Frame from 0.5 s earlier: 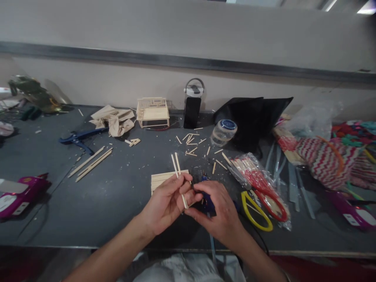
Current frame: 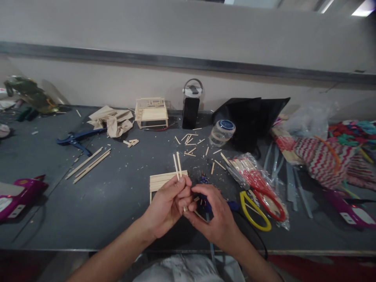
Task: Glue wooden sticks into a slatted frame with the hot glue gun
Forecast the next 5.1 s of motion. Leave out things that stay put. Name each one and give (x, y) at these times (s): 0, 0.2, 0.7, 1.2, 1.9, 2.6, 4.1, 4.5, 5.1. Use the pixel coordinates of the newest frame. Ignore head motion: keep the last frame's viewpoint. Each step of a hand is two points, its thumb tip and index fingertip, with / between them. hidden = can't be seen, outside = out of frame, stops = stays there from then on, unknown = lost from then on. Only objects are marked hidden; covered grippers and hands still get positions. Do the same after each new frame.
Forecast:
scissors with yellow and red handles: (249, 192) (249, 192) (247, 190) (260, 197) (235, 218) (235, 223) (233, 215) (235, 218) (242, 210)
thin wooden stick: (178, 177) (175, 172) (175, 179) (180, 186) (190, 204) (186, 204) (197, 200) (195, 202) (188, 198)
thin wooden stick: (181, 176) (177, 171) (177, 179) (182, 187) (192, 205) (187, 207) (198, 202) (197, 204) (190, 200)
left hand: (186, 177)/(189, 184) (185, 178)/(188, 188) (184, 184)/(187, 196) (187, 192)/(190, 206) (195, 212)/(201, 213) (175, 206)/(189, 205) (186, 207)/(198, 208) (185, 211)/(197, 204) (189, 205)/(194, 211)
right hand: (188, 208)/(191, 190) (210, 206)/(214, 186) (254, 206)/(253, 191) (260, 206)/(258, 189) (223, 254)/(218, 201) (220, 254)/(217, 204) (226, 214)/(214, 194) (231, 216)/(217, 200) (229, 205)/(225, 191)

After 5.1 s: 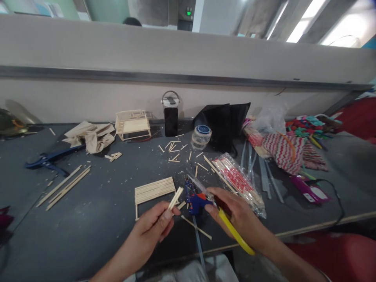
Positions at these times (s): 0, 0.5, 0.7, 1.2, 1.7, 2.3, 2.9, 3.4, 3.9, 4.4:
blue hot glue gun: (196, 201) (196, 201) (196, 201) (188, 199) (215, 181) (192, 196) stops
scissors with yellow and red handles: (217, 207) (234, 191) stops
thin wooden stick: (171, 204) (158, 203) (155, 202) (151, 200) (155, 200) (156, 207) (157, 208) (157, 208) (116, 195) (111, 194)
thin wooden stick: (173, 206) (160, 205) (159, 204) (154, 202) (156, 203) (157, 209) (158, 210) (158, 210) (117, 196) (113, 195)
left hand: (172, 211)/(178, 216) (158, 207)/(160, 216) (157, 206)/(159, 214) (149, 206)/(153, 206) (148, 209)/(156, 204) (150, 213)/(156, 206) (151, 214)/(157, 208) (150, 214)/(157, 208) (115, 201)/(117, 197) (110, 201)/(112, 196)
right hand: (209, 204)/(205, 192) (236, 195)/(233, 183) (236, 196)/(232, 183) (206, 207)/(198, 187) (216, 191)/(212, 189) (195, 206)/(194, 207) stops

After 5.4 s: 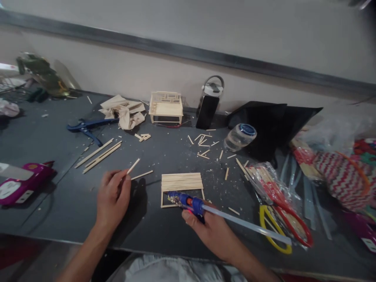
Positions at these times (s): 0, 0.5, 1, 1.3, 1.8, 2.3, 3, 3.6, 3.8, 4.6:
blue hot glue gun: (189, 204) (186, 201) (187, 202) (187, 202) (186, 201) (222, 210) (248, 202) stops
thin wooden stick: (129, 172) (129, 172) (130, 172) (131, 172) (131, 172) (138, 176) (192, 191) (191, 189) stops
left hand: (129, 177)/(132, 172) (130, 178)/(133, 173) (130, 178)/(133, 173) (130, 179)/(134, 173) (130, 178)/(134, 173) (134, 184)/(140, 174) (184, 194)/(189, 193) (185, 190)/(187, 191) (188, 191)/(190, 188) (188, 189)/(190, 193)
right hand: (185, 210)/(182, 210) (181, 210)/(180, 207) (180, 209)/(180, 205) (181, 210)/(181, 206) (181, 211)/(180, 205) (212, 218)/(205, 212) (241, 205)/(230, 205) stops

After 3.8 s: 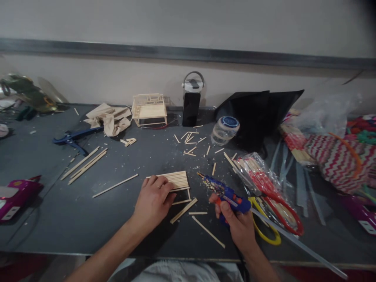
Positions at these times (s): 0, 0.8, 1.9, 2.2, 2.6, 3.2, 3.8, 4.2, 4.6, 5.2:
blue hot glue gun: (231, 198) (231, 198) (228, 200) (229, 198) (228, 198) (228, 198) (195, 209) (174, 208) stops
thin wooden stick: (173, 190) (173, 188) (165, 195) (163, 196) (165, 194) stops
thin wooden stick: (115, 186) (115, 186) (115, 186) (115, 186) (115, 186) (113, 188) (116, 184) (108, 184) (103, 182) (104, 181)
left hand: (172, 192)/(174, 188) (173, 189)/(175, 193) (135, 175)/(138, 176) (155, 195)/(157, 193) (160, 193)/(161, 196) (121, 186)/(126, 182) (116, 188)/(119, 187) (114, 185)/(117, 174) (111, 182)/(111, 170) (110, 183)/(112, 170)
right hand: (222, 201)/(213, 200) (222, 201)/(213, 202) (222, 203)/(214, 201) (222, 203)/(214, 200) (221, 202)/(213, 201) (221, 204)/(213, 201) (186, 220)/(182, 218) (165, 217)/(167, 213) stops

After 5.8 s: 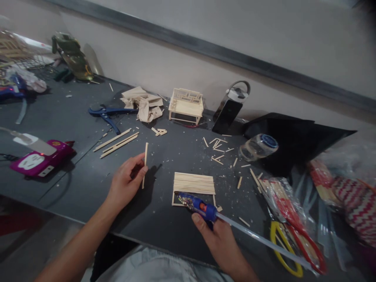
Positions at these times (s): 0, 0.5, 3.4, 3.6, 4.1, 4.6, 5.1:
blue hot glue gun: (201, 208) (217, 210) (254, 222) (264, 225) stops
thin wooden stick: (145, 165) (145, 166) (159, 171) (214, 196) (222, 202) (221, 199) (221, 197)
left hand: (146, 167)/(147, 155) (146, 167)/(145, 155) (152, 171)/(149, 160) (177, 190)/(184, 183) (192, 197)/(198, 196) (192, 196)/(197, 196) (192, 192)/(195, 195)
right hand: (194, 215)/(191, 214) (211, 219)/(204, 218) (250, 226)/(239, 229) (259, 229)/(242, 226) stops

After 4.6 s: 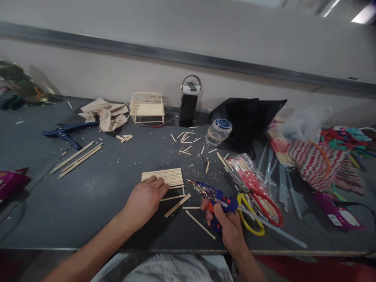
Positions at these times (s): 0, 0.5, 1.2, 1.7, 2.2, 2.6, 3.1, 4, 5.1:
left hand: (160, 192)/(167, 191) (160, 189)/(165, 191) (165, 187)/(169, 186) (172, 190)/(179, 189) (170, 190)/(177, 189) (171, 189)/(177, 189) (170, 191)/(176, 192) (169, 192)/(177, 190) (170, 197)/(170, 193)

